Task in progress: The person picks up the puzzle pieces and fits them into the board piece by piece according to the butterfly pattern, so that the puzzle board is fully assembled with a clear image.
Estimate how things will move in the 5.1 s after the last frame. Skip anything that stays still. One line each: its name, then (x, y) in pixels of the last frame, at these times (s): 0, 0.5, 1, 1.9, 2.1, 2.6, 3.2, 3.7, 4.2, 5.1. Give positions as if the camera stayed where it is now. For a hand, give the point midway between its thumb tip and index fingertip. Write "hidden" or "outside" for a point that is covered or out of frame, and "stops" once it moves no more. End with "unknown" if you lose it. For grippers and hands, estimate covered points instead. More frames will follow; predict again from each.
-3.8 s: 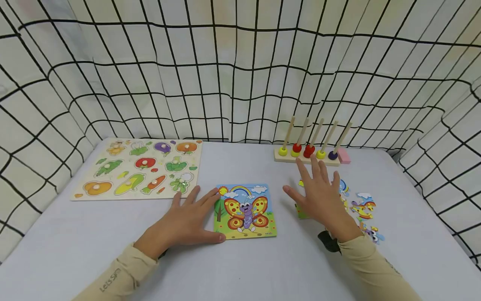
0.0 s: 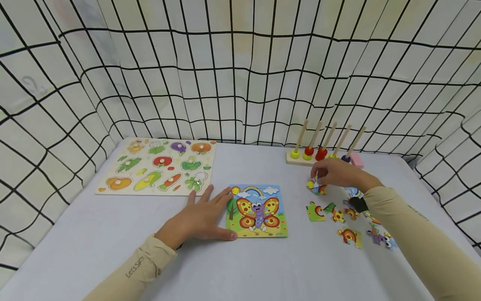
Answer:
sun jigsaw piece: (316, 186) (293, 190) (269, 192) (252, 192) (244, 192) (239, 192) stops
right hand: (304, 181) (282, 183) (260, 187) (243, 187) (239, 187) (233, 187) (231, 189) (232, 188) (227, 188) (269, 179)

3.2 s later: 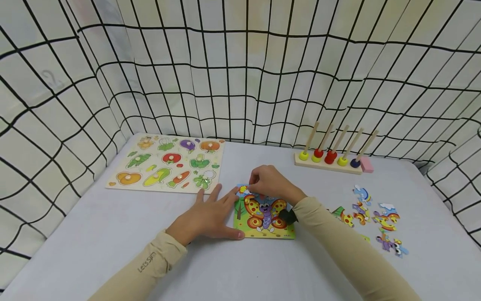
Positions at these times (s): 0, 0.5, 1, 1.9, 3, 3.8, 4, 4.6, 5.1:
right hand: (240, 188) (241, 188) (236, 188) (278, 180) (334, 174) (351, 184) (350, 185) (347, 191) (346, 190)

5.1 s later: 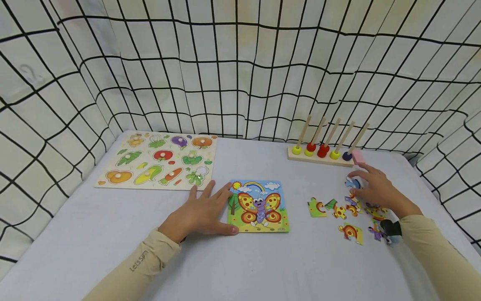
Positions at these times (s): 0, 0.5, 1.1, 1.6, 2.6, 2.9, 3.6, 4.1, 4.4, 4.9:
blue rainbow jigsaw piece: (352, 183) (353, 182) (352, 182) (354, 182) (354, 184) (353, 184) (342, 179) (316, 182) (302, 185) (287, 186)
right hand: (338, 184) (338, 183) (336, 183) (337, 183) (341, 182) (341, 181) (331, 175) (307, 178) (293, 181) (278, 181)

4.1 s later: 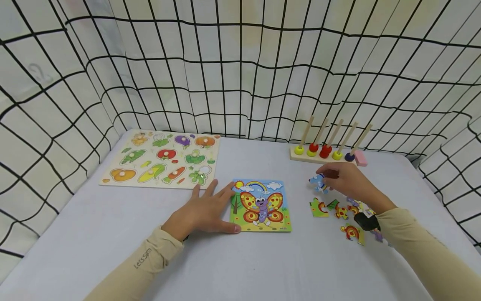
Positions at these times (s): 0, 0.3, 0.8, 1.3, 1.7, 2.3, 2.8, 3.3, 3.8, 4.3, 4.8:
blue rainbow jigsaw piece: (319, 182) (304, 186) (289, 186) (274, 182) (266, 179) (258, 184) stops
right hand: (309, 178) (295, 181) (281, 181) (267, 177) (259, 173) (250, 176) (245, 182) (245, 183) (244, 186) (245, 183) (266, 180)

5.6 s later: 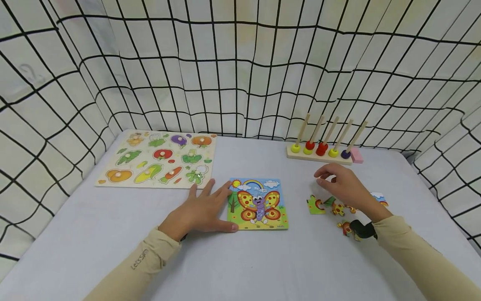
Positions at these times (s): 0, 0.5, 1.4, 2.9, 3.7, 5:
right hand: (306, 179) (334, 185) (364, 189) (368, 202) stops

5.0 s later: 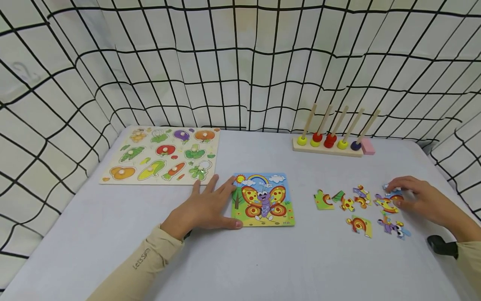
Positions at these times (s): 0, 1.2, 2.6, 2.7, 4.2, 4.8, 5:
cloud and wing jigsaw piece: (393, 193) (396, 192) (377, 186) (373, 186) (299, 183) (281, 182) (279, 182)
right hand: (377, 196) (378, 191) (367, 179) (364, 179) (291, 178) (274, 175) (272, 175)

